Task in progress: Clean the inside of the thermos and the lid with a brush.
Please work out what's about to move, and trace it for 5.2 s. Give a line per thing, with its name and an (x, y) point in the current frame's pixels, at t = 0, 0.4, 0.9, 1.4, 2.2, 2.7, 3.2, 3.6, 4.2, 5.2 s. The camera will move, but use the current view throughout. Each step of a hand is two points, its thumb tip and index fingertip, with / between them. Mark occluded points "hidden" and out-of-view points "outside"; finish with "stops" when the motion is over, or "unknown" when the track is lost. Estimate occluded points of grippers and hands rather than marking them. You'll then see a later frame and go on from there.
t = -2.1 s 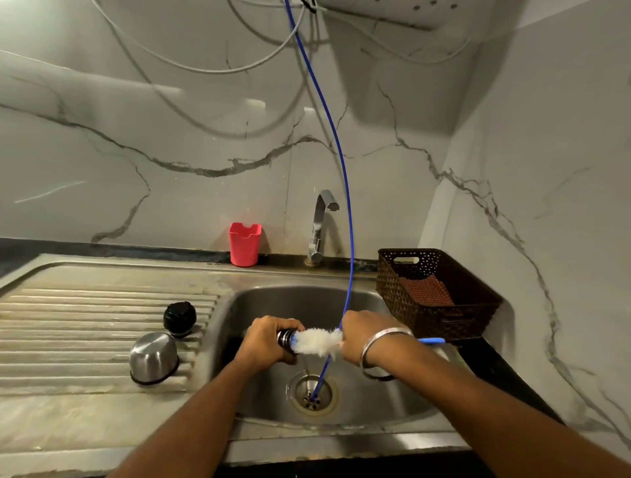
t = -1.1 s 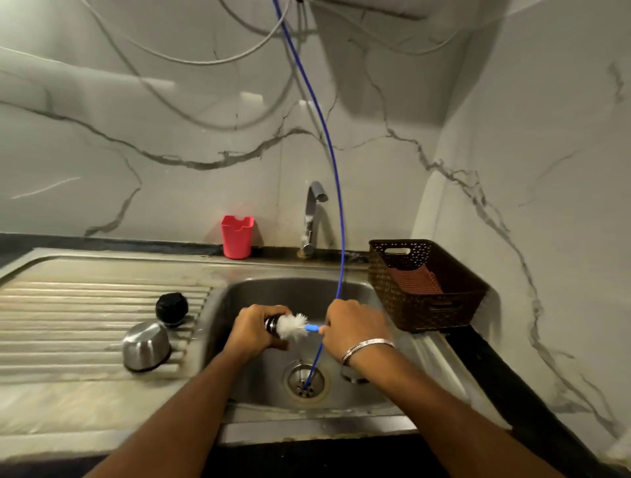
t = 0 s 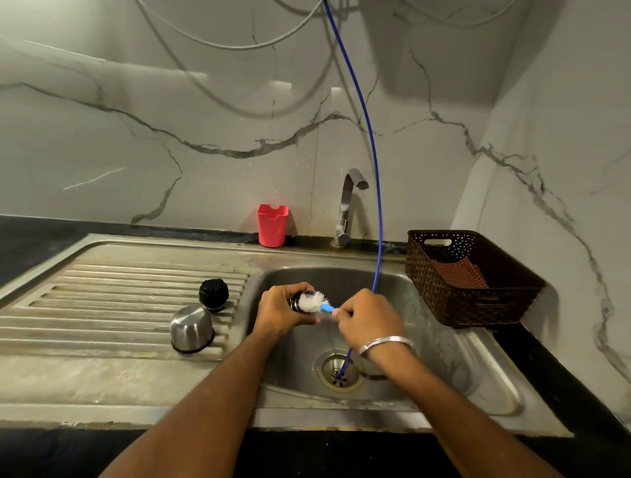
stainless steel thermos: (295, 302) (292, 303) (301, 312) (299, 312) (303, 313) (308, 316) (313, 321) (312, 318) stops
blue and white bottle brush: (315, 303) (314, 303) (318, 314) (313, 317) (341, 320) (349, 328) (343, 334) (334, 323) (331, 320) (342, 325)
left hand: (323, 325)/(317, 298) (320, 325)/(315, 301) (317, 338)/(321, 309) (315, 341)/(318, 319) (320, 341)/(324, 313) (323, 342)/(329, 315) (326, 347)/(331, 321) (328, 345)/(333, 314) stops
right hand: (336, 310)/(343, 327) (331, 310)/(337, 309) (348, 301)/(350, 304) (335, 307)/(332, 304) (380, 317)/(374, 313) (375, 332)/(366, 322) (363, 343)/(364, 329) (361, 325)/(352, 319) (346, 319)/(344, 319) (357, 333)/(358, 315)

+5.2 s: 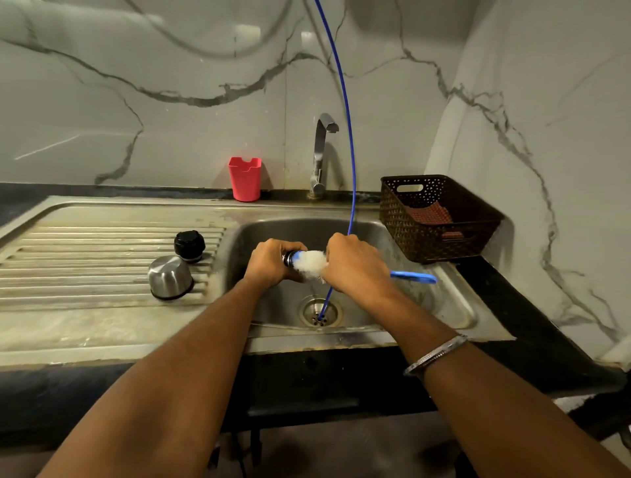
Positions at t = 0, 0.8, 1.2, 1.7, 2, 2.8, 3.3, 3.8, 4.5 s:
stainless steel thermos: (289, 259) (295, 262) (275, 265) (280, 257) (278, 257) (291, 253) (293, 261) (285, 255) (292, 253)
blue and white bottle brush: (317, 263) (364, 269) (340, 236) (312, 210) (314, 203) (328, 208) (325, 197) (325, 210) (331, 217)
left hand: (304, 283)/(308, 258) (305, 288)/(310, 257) (298, 247)/(281, 226) (294, 234)/(275, 224) (296, 225)/(279, 219) (313, 229)/(296, 218) (318, 239)/(300, 226) (307, 231)/(289, 222) (309, 237)/(298, 218)
right hand: (331, 269)/(332, 253) (383, 274)/(386, 264) (353, 247)/(345, 226) (318, 220)/(318, 197) (324, 219)/(314, 196) (331, 212)/(327, 216) (330, 202)/(330, 193) (331, 213)/(330, 205) (336, 222)/(331, 228)

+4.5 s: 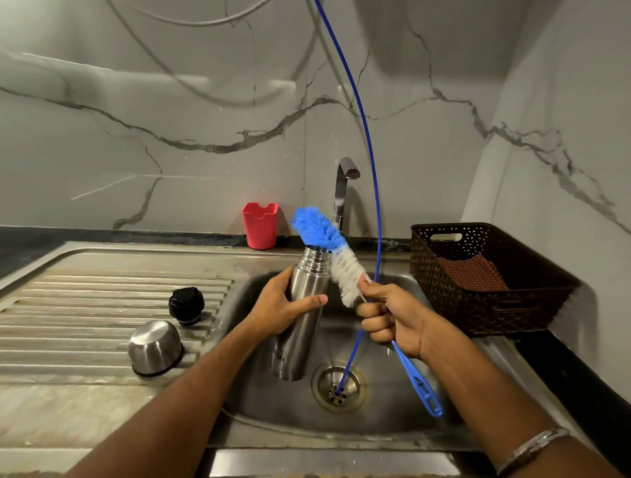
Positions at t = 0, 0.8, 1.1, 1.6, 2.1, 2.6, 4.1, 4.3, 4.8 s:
stainless steel thermos: (303, 317) (306, 324) (294, 332) (304, 306) (299, 348) (296, 341) (295, 262) (294, 267) (303, 267)
blue and white bottle brush: (349, 276) (334, 257) (340, 260) (343, 267) (348, 274) (342, 283) (356, 260) (337, 277) (352, 274)
left hand: (323, 298)/(312, 274) (332, 284)/(312, 277) (330, 297)/(305, 284) (325, 306)/(302, 285) (322, 325)/(299, 261) (301, 294)/(272, 310) (243, 268)/(251, 277) (255, 265)/(267, 270) (277, 262)/(286, 269)
right hand: (356, 283)/(349, 290) (342, 265)/(345, 250) (353, 267)/(353, 246) (355, 273)/(357, 254) (357, 278)/(361, 263) (352, 287)/(354, 271) (363, 275)/(363, 258) (345, 286)/(342, 272) (357, 280)/(355, 274)

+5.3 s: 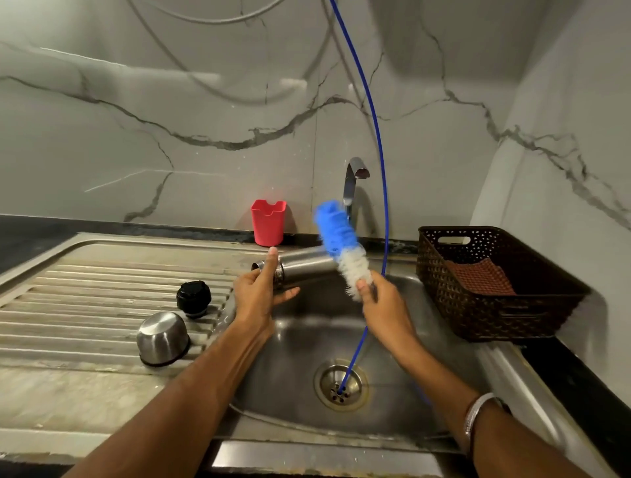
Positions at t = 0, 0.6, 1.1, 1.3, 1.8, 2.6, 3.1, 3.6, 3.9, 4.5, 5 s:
stainless steel thermos: (307, 264) (282, 264) (310, 290) (319, 332) (307, 324) (304, 332) (308, 331) (313, 329) (307, 339) (308, 339) (306, 287)
blue and white bottle brush: (355, 272) (324, 282) (343, 301) (351, 331) (349, 333) (327, 317) (329, 317) (360, 339) (326, 315) (330, 319) (353, 291)
left hand: (278, 251)/(285, 270) (302, 268)/(301, 275) (308, 300)/(293, 308) (312, 320)/(301, 322) (291, 321)/(290, 315) (289, 305)/(277, 313) (289, 314)/(281, 313) (285, 320)/(282, 311) (289, 292)/(278, 307) (291, 290)/(284, 307) (265, 243)/(269, 255)
right hand: (360, 280)/(358, 272) (330, 291)/(324, 282) (353, 302)/(344, 306) (354, 326)/(351, 334) (355, 327)/(356, 334) (338, 318)/(328, 324) (338, 316)/(330, 324) (362, 339)/(369, 343) (337, 315)/(328, 318) (339, 320)/(336, 333) (359, 294)/(354, 294)

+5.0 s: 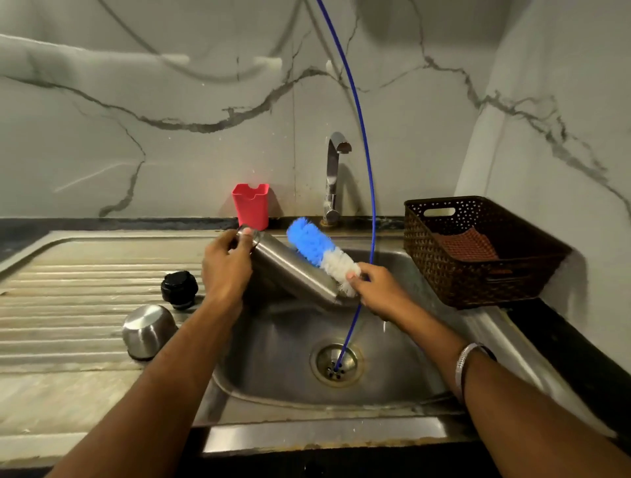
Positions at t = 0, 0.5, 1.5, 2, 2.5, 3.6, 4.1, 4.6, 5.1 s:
stainless steel thermos: (294, 268) (307, 255) (288, 305) (299, 310) (304, 285) (304, 272) (340, 281) (309, 309) (294, 295)
blue and white bottle brush: (342, 269) (377, 245) (334, 247) (315, 244) (351, 234) (343, 236) (345, 244) (331, 254) (326, 239)
left hand: (248, 225)/(253, 238) (246, 231)/(253, 234) (321, 289)/(290, 268) (320, 265)/(302, 260) (327, 277)/(306, 248) (333, 275)/(297, 236) (350, 306)/(338, 245) (317, 267)/(312, 272) (314, 269)/(293, 254)
right hand: (348, 271)/(343, 272) (356, 256)/(360, 263) (341, 249)/(342, 260) (322, 250)/(334, 258) (360, 234)/(364, 263) (346, 240)/(343, 250) (337, 241)/(317, 276) (314, 260)/(311, 266) (336, 244)/(338, 223)

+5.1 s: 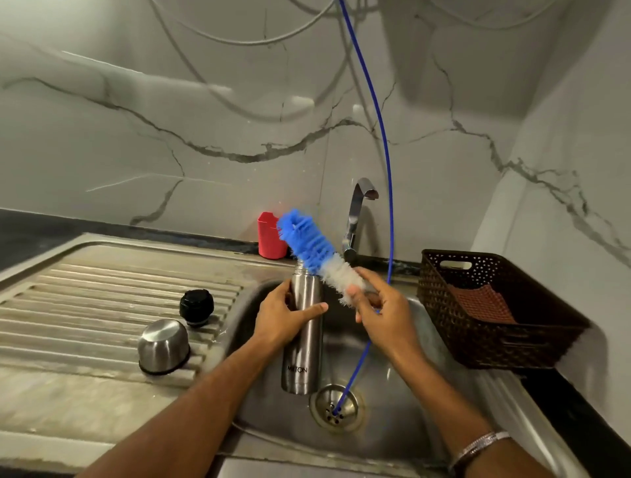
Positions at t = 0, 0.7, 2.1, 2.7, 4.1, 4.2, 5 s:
stainless steel thermos: (305, 330) (314, 336) (221, 231) (220, 237) stops
blue and white bottle brush: (344, 279) (351, 275) (337, 300) (334, 278) (330, 274) (324, 270) (326, 266)
black thermos stopper lid: (196, 306) (196, 306) (196, 306) (196, 306) (314, 297) (317, 297) (317, 290)
left hand: (329, 306)/(309, 288) (339, 311)/(321, 292) (246, 217)/(200, 193) (248, 242)/(202, 210) (328, 304)/(314, 292) (329, 301)/(317, 289) (332, 300)/(313, 274)
right hand: (354, 286)/(357, 265) (354, 285)/(360, 266) (352, 322)/(355, 338) (357, 317)/(346, 313) (354, 313)/(343, 301) (350, 310)/(341, 296) (352, 308)/(345, 289)

